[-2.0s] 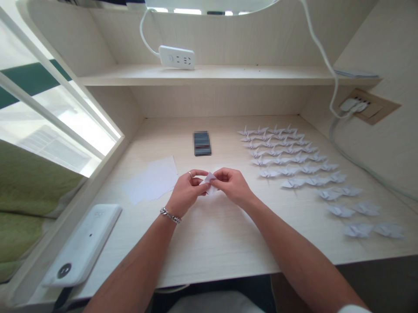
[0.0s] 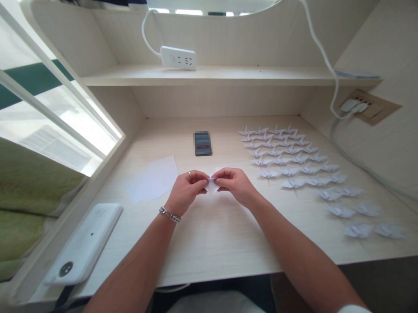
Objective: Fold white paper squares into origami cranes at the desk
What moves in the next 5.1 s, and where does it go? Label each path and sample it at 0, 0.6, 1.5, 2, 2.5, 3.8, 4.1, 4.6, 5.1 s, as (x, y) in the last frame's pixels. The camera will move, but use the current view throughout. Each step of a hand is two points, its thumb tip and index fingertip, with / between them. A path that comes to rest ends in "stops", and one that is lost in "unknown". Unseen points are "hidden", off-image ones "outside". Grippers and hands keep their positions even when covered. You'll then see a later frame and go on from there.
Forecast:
right hand: (213, 181)/(212, 179) (213, 183)/(211, 180) (210, 179)/(212, 181) (212, 176)/(212, 181) (210, 183)/(212, 181) (211, 181)/(202, 177) (213, 183)/(203, 176) (211, 188)/(205, 176) (213, 184)/(209, 173)

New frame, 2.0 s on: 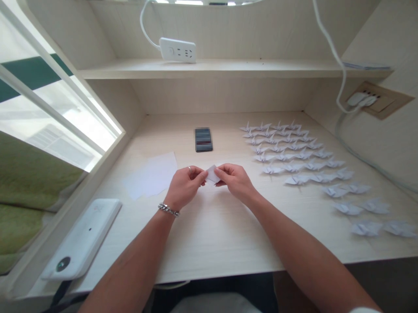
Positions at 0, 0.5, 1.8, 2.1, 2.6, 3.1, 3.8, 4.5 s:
left hand: (208, 172)/(207, 179) (211, 176)/(208, 180) (212, 173)/(208, 169) (212, 173)/(209, 169) (212, 175)/(210, 168) (211, 174)/(210, 168) (210, 172)/(207, 161) (217, 181)/(216, 174)
right hand: (213, 170)/(212, 176) (210, 178)/(212, 176) (212, 176)/(202, 172) (213, 178)/(203, 171) (211, 183)/(205, 170) (213, 179)/(209, 168) (216, 178)/(208, 168) (217, 176)/(216, 174)

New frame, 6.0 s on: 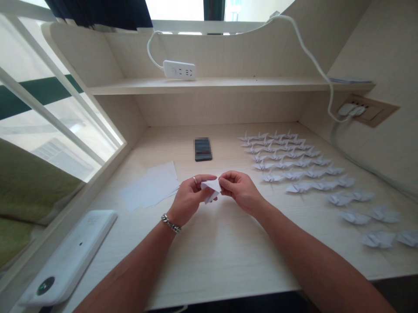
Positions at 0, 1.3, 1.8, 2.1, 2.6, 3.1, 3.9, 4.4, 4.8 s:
left hand: (217, 188)/(217, 180) (209, 189)/(217, 176) (213, 185)/(211, 179) (214, 186)/(210, 177) (214, 184)/(209, 173) (215, 182)/(211, 173) (216, 186)/(217, 185) (216, 187)/(216, 178) (220, 187)/(216, 177)
right hand: (219, 180)/(219, 182) (221, 185)/(213, 178) (217, 187)/(210, 180) (216, 185)/(211, 180) (218, 183)/(213, 177) (219, 179)/(214, 175) (213, 188)/(211, 185) (216, 184)/(212, 183) (218, 182)/(213, 181)

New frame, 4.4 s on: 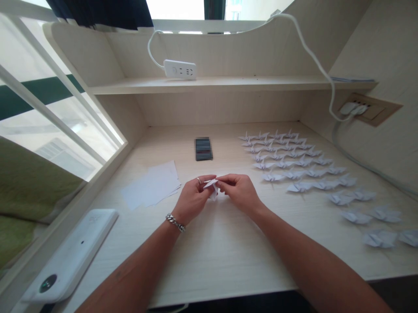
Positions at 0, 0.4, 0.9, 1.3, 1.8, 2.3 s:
partly folded white paper: (212, 187) (211, 186) (212, 185) (206, 182) stops
left hand: (217, 186)/(217, 178) (220, 186)/(217, 177) (220, 187)/(217, 176) (213, 185)/(209, 170) (211, 181)/(204, 168) (212, 180)/(205, 169)
right hand: (216, 183)/(213, 182) (218, 181)/(214, 180) (218, 181)/(216, 180) (212, 181)/(216, 187) (207, 192)/(209, 198) (206, 194)/(209, 197)

